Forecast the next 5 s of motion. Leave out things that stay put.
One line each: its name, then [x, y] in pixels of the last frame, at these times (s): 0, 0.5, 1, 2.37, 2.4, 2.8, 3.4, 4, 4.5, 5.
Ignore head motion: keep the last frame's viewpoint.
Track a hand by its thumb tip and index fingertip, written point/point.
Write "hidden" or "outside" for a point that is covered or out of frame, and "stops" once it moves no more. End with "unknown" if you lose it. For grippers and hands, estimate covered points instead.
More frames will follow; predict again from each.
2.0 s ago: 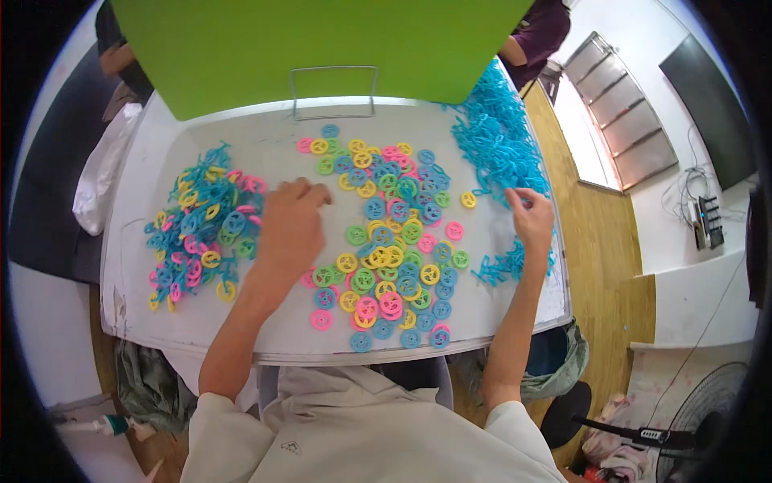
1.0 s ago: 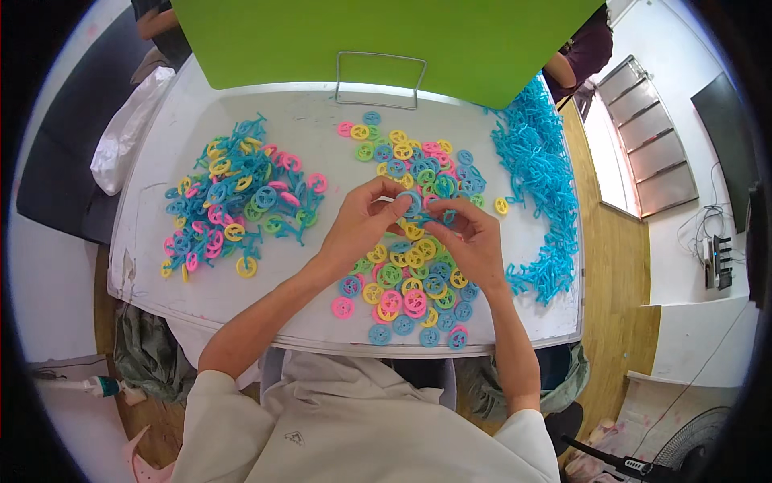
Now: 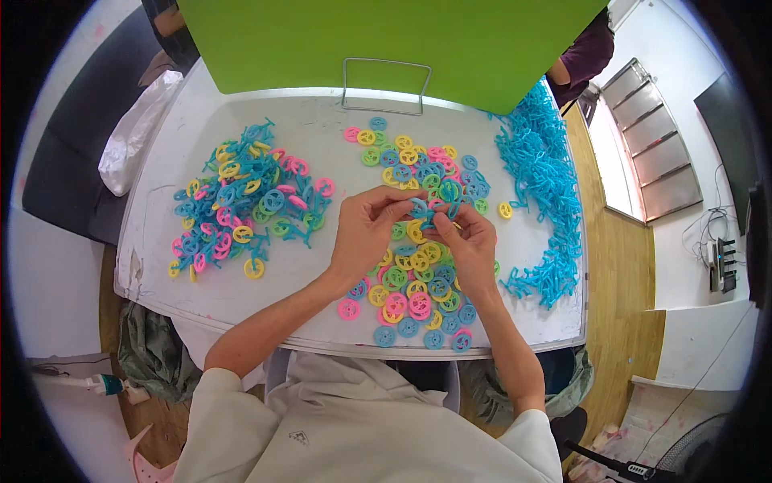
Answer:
teal plastic toy bike frame: [439, 214] [444, 211] [462, 204] [435, 216] [435, 217] [461, 203] [444, 211] [442, 214] [430, 220] [434, 217]
blue plastic wheel: [417, 209] [419, 209] [450, 223] hidden hidden [457, 227] hidden hidden hidden hidden
blue plastic wheel: hidden hidden hidden [415, 204] [415, 204] [415, 204] [413, 207] [415, 213] [421, 226] [417, 213]
left hand: [406, 206]/[420, 195] [406, 206]/[416, 199] [415, 219]/[417, 208] [405, 213]/[404, 212] [406, 213]/[405, 211] [392, 213]/[402, 196] [415, 213]/[418, 200] [409, 214]/[418, 197] [415, 219]/[420, 211] [411, 207]/[418, 199]
right hand: [439, 216]/[434, 209] [434, 217]/[438, 208] [468, 199]/[466, 189] [423, 221]/[430, 208] [423, 221]/[430, 209] [456, 202]/[457, 195] [437, 214]/[443, 207] [430, 220]/[439, 201] [433, 223]/[434, 215] [429, 223]/[433, 210]

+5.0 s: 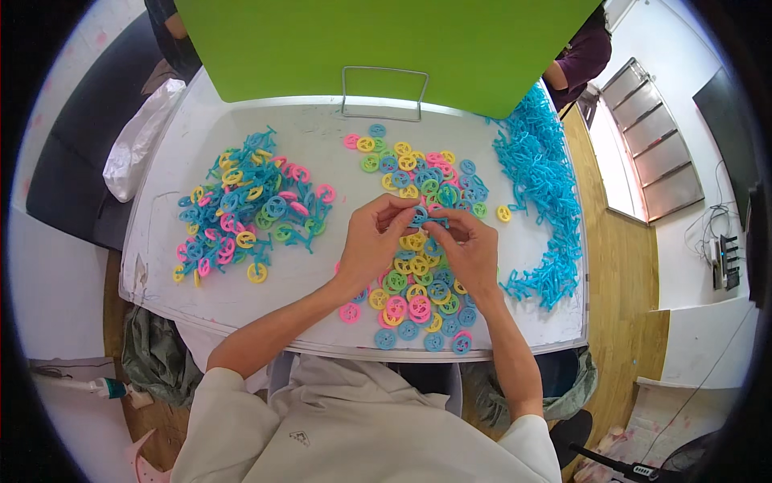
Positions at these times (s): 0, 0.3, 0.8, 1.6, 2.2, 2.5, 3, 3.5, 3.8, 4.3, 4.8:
teal plastic toy bike frame: [434, 221] [433, 220] [414, 226] [347, 202] hidden hidden hidden hidden hidden hidden hidden
blue plastic wheel: [417, 217] [415, 218] [403, 220] [352, 181] [310, 222] stops
teal plastic toy bike frame: hidden hidden hidden [522, 211] [504, 196] [485, 203] [441, 224] [434, 225] [439, 222] [441, 219] [443, 215]
green plastic wheel: hidden hidden hidden hidden hidden [384, 222] [411, 220] [407, 216] [417, 220] stops
left hand: [412, 211]/[418, 204] [410, 214]/[418, 206] [400, 206]/[406, 204] [354, 166]/[370, 164] [383, 239]/[379, 225] [387, 235]/[386, 219] [413, 217]/[415, 218] [399, 216]/[409, 206] [400, 219]/[418, 204] [395, 222]/[420, 202] [409, 218]/[421, 206]
right hand: [429, 227]/[433, 214] [428, 226]/[430, 216] [426, 237]/[423, 215] [530, 209]/[533, 205] [507, 200]/[510, 186] [476, 212]/[481, 183] [441, 233]/[436, 210] [432, 231]/[430, 223] [432, 227]/[430, 222] [437, 220]/[428, 225] [435, 219]/[433, 222]

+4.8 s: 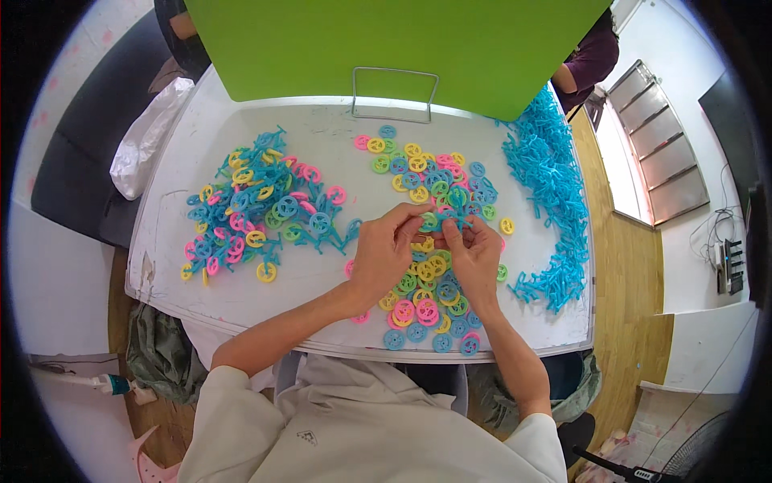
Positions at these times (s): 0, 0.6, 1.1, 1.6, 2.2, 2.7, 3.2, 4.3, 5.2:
teal plastic toy bike frame: [452, 217] [452, 219] [475, 201] [483, 224] [462, 221] [447, 226] [437, 222] [424, 226] hidden
green plastic wheel: [427, 222] [425, 226] [458, 219] hidden hidden hidden hidden hidden hidden
green plastic wheel: hidden hidden hidden [439, 234] [431, 219] [421, 220] [419, 213] [416, 223] hidden
left hand: [418, 220]/[431, 208] [415, 225]/[427, 212] [436, 240]/[444, 220] [440, 239]/[439, 229] [433, 218]/[431, 215] [419, 223]/[416, 218] [415, 217]/[418, 207] [409, 209]/[418, 201] [380, 211]/[391, 189]
right hand: [445, 221]/[442, 224] [446, 221]/[445, 219] [476, 205]/[471, 183] [462, 214]/[461, 204] [447, 223]/[449, 215] [431, 228]/[436, 222] [432, 233]/[438, 209] [431, 237]/[434, 220] [541, 212]/[548, 202]

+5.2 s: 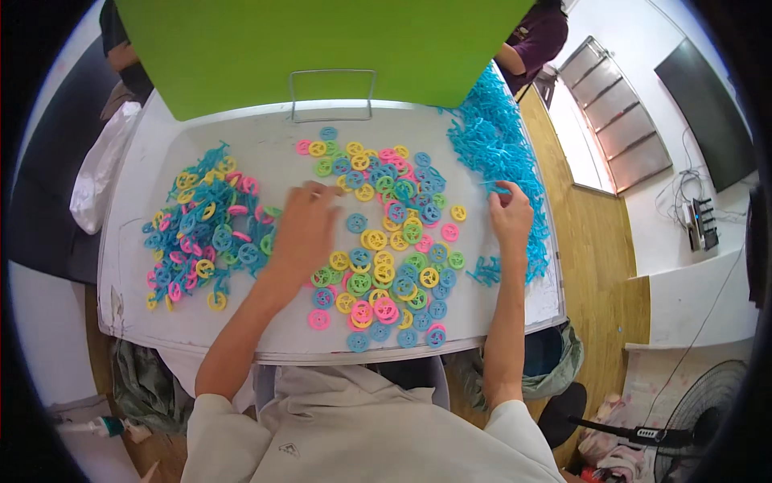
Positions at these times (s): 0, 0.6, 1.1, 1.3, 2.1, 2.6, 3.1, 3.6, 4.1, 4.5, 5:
teal plastic toy bike frame: [497, 188] [431, 199] [395, 219] [394, 226] [394, 225] [397, 213] [400, 215] [316, 207] [330, 216] [380, 233] [412, 210]
blue plastic wheel: [356, 222] [363, 210] [363, 219] [363, 222] [364, 225] [379, 224] [375, 221] [341, 209] [307, 196] hidden hidden
left hand: [327, 214]/[335, 191] [369, 219]/[369, 206] [370, 221]/[371, 218] [369, 227]/[370, 222] [363, 226]/[363, 217] [363, 224]/[378, 212] [364, 219]/[375, 205] [300, 190]/[308, 187] [320, 196]/[321, 194] [372, 221]/[373, 216] [374, 230]/[370, 225]
right hand: [494, 194]/[500, 184] [424, 207]/[425, 192] [391, 226]/[388, 212] [391, 235]/[388, 221] [387, 234]/[388, 222] [393, 219]/[389, 224] [392, 221]/[395, 213] [500, 182]/[506, 179] [500, 196]/[510, 184] [388, 235]/[380, 213] [399, 217]/[397, 205]

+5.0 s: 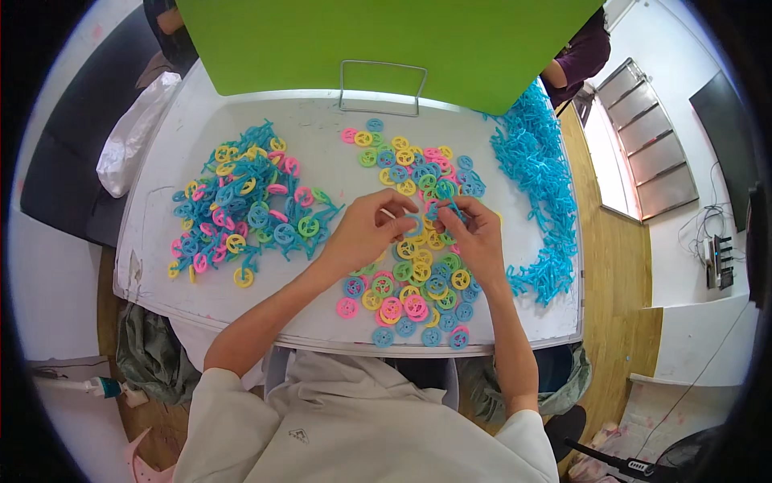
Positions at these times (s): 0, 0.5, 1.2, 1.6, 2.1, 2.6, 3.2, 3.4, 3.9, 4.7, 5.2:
teal plastic toy bike frame: [452, 210] [439, 215] [425, 220] [419, 218] [419, 214] [422, 221] [441, 208] [447, 237] [348, 166] hidden hidden
blue plastic wheel: [411, 225] [413, 220] [400, 219] [395, 219] [408, 211] [410, 215] hidden hidden hidden hidden hidden
teal plastic toy bike frame: hidden hidden hidden hidden hidden hidden hidden hidden hidden [495, 195] [465, 203]
left hand: [413, 226]/[409, 220] [412, 212]/[415, 214] [396, 216]/[396, 210] [397, 217]/[396, 212] [400, 206]/[407, 198] [402, 214]/[407, 207] [412, 216]/[414, 193] [429, 258]/[444, 218] [345, 167]/[355, 149] [364, 246]/[369, 221] [378, 248]/[379, 231]
right hand: [439, 216]/[437, 204] [428, 222]/[425, 202] [414, 228]/[416, 214] [411, 227]/[415, 211] [421, 222]/[422, 212] [420, 223]/[426, 217] [442, 206]/[440, 202] [460, 195]/[449, 195] [533, 215]/[547, 205] [501, 191]/[501, 181] [446, 210]/[451, 193]

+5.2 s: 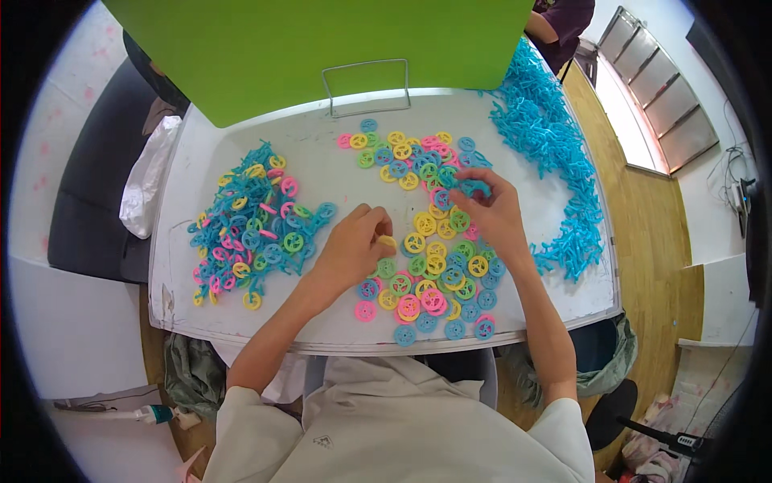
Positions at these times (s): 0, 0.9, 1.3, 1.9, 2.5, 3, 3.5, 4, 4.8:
teal plastic toy bike frame: [469, 186] [432, 200] [439, 204] [430, 209] [426, 220] [413, 217] [456, 180] [434, 204] [430, 210]
yellow plastic wheel: [386, 242] [401, 202] [407, 209] [407, 206] [410, 201] [402, 197] [470, 192] hidden hidden
yellow plastic wheel: hidden hidden hidden hidden hidden hidden [420, 217] [406, 200] [403, 208]
left hand: [390, 247]/[388, 230] [404, 196]/[404, 195] [408, 203]/[405, 202] [405, 204]/[406, 199] [403, 200]/[406, 190] [396, 195]/[402, 188] [423, 219]/[421, 204] [406, 198]/[408, 203] [404, 202]/[403, 206]
right hand: [450, 197]/[453, 178] [432, 202]/[428, 200] [427, 213]/[430, 201] [427, 215]/[426, 200] [424, 207]/[423, 204] [433, 215]/[425, 198] [457, 191]/[455, 183] [437, 212]/[442, 204] [428, 216]/[435, 212]

